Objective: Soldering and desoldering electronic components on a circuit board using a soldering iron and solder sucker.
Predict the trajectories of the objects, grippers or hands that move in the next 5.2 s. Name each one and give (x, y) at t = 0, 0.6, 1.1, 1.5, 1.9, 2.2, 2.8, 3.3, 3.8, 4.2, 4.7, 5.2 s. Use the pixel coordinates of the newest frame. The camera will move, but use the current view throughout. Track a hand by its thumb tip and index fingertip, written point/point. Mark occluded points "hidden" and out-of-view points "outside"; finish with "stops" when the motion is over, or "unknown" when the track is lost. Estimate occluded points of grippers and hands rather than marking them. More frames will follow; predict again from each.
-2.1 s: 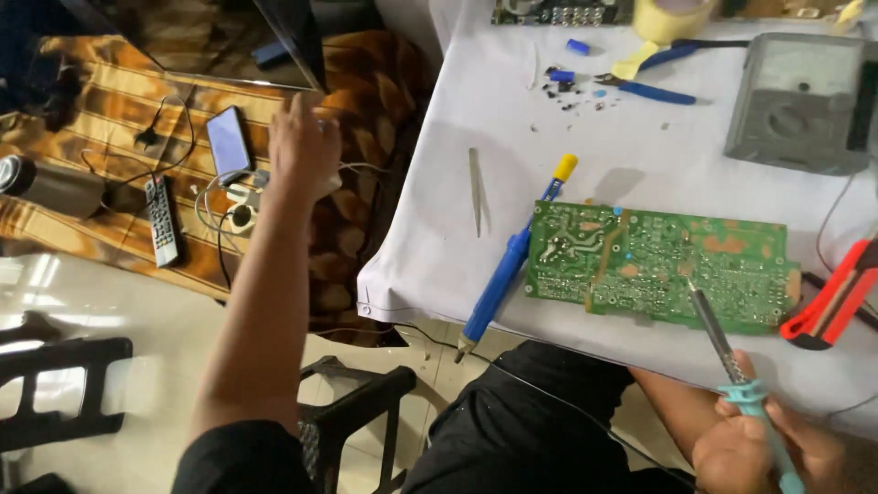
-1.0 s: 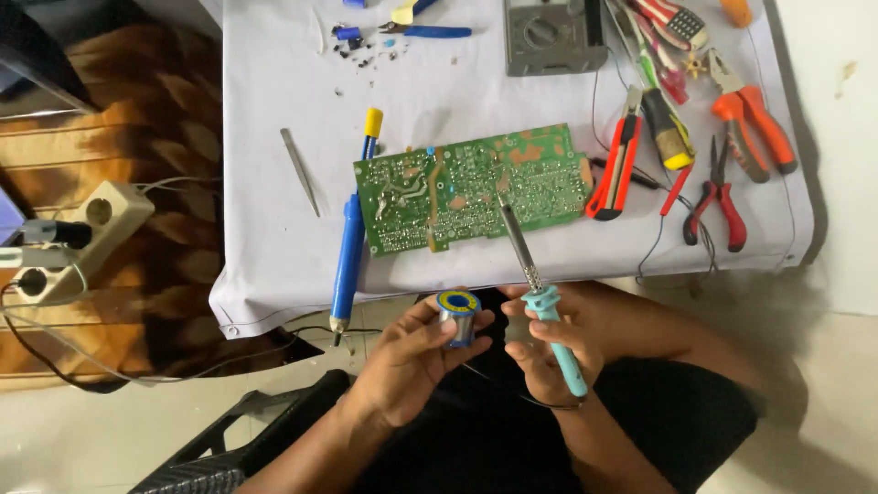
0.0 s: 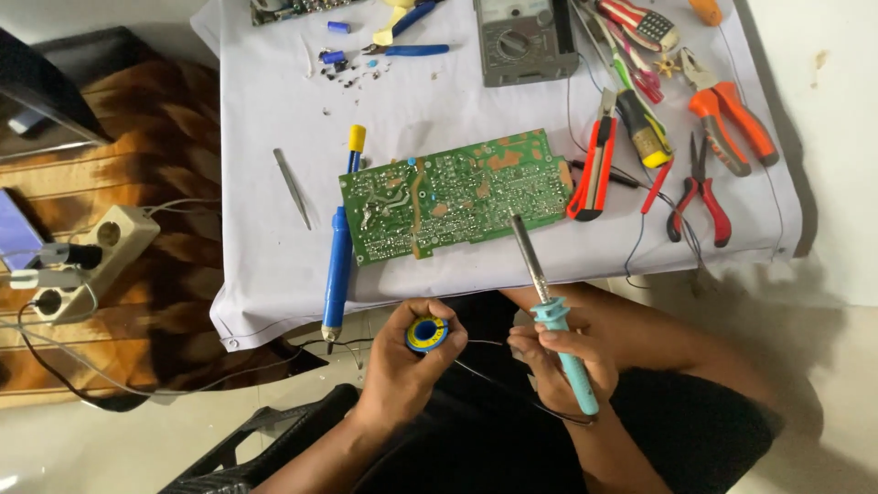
teal soldering iron: (551, 313) (536, 288) (499, 282) (500, 286) (503, 281) (493, 279) (485, 280) (482, 279) (485, 280) (482, 279) (490, 281) (479, 280)
blue and yellow solder spool: (427, 333) (372, 268) stops
left hand: (460, 332)/(448, 316) (390, 258)/(374, 241) stops
right hand: (519, 340)/(544, 337) (537, 315)/(554, 297) (514, 293)/(515, 281) (519, 295)/(518, 287) (516, 293)/(524, 282) (510, 288)/(513, 277) (501, 287)/(503, 282) (498, 287)/(500, 282) (499, 288)/(502, 282) (497, 287)/(499, 285) (505, 288)/(511, 286) (492, 287)/(496, 284)

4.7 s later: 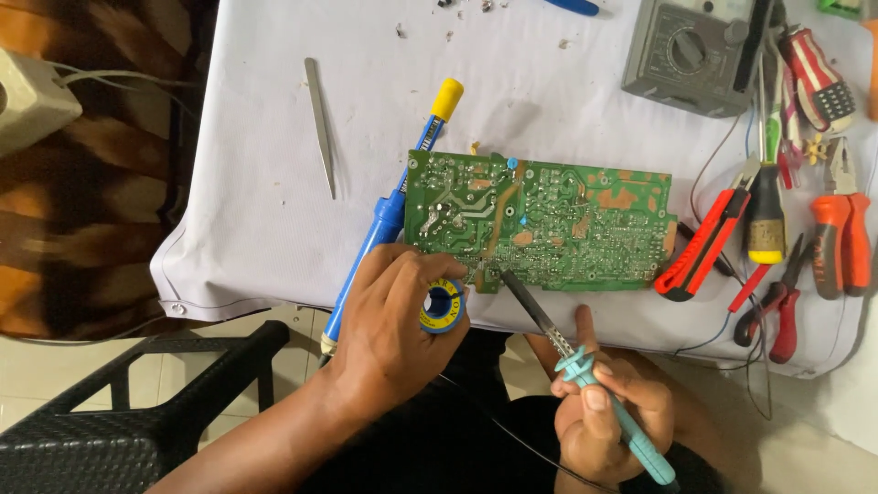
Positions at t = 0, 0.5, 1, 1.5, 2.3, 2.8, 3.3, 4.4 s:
teal soldering iron: (576, 365) (570, 366) (583, 369) (590, 375) (574, 370) (574, 369) (588, 376) (500, 440)
blue and yellow solder spool: (439, 305) (441, 305) (435, 304) (426, 311) (445, 311) (446, 311) (439, 308) (235, 248)
left hand: (456, 296)/(456, 273) (458, 298)/(458, 272) (454, 295)/(453, 271) (448, 296)/(446, 280) (465, 307)/(467, 281) (466, 302)/(467, 278) (457, 297)/(459, 275) (249, 276)/(199, 222)
right hand: (600, 387)/(603, 381) (591, 387)/(593, 380) (603, 393)/(608, 384) (612, 397)/(612, 390) (597, 394)/(594, 384) (596, 393)/(594, 379) (606, 396)/(603, 385) (529, 477)/(527, 448)

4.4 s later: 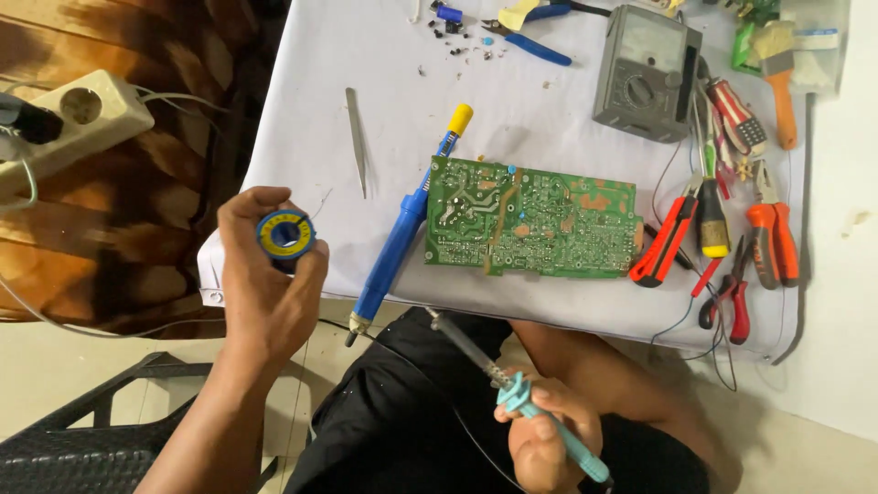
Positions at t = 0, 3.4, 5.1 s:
teal soldering iron: (516, 394) outside hidden
blue and yellow solder spool: (285, 237) (362, 165) (362, 165)
left hand: (315, 244)/(280, 198) (382, 24)/outside unknown
right hand: (543, 423)/(539, 399) (493, 354)/(482, 328) unknown

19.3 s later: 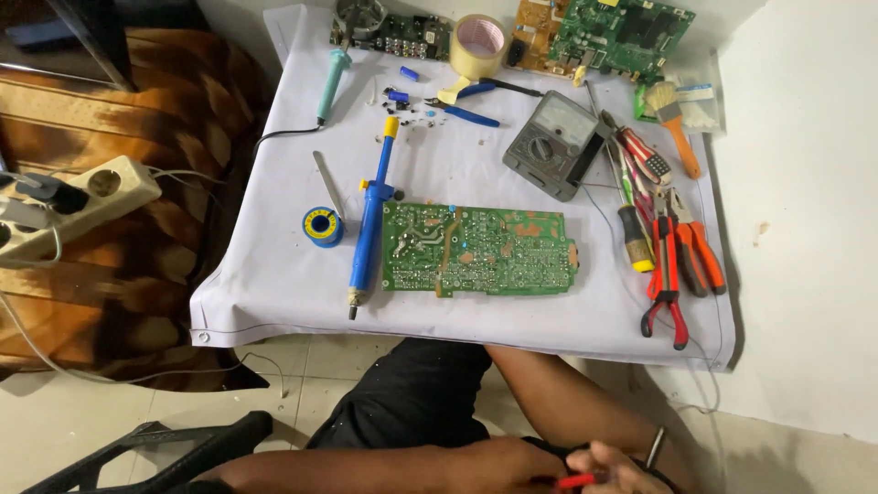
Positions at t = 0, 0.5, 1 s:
red multimeter probe: (576, 480) (289, 218) (355, 303)
left hand: (554, 489)/(559, 490) (324, 233)/(351, 240) (388, 291)/(402, 265)

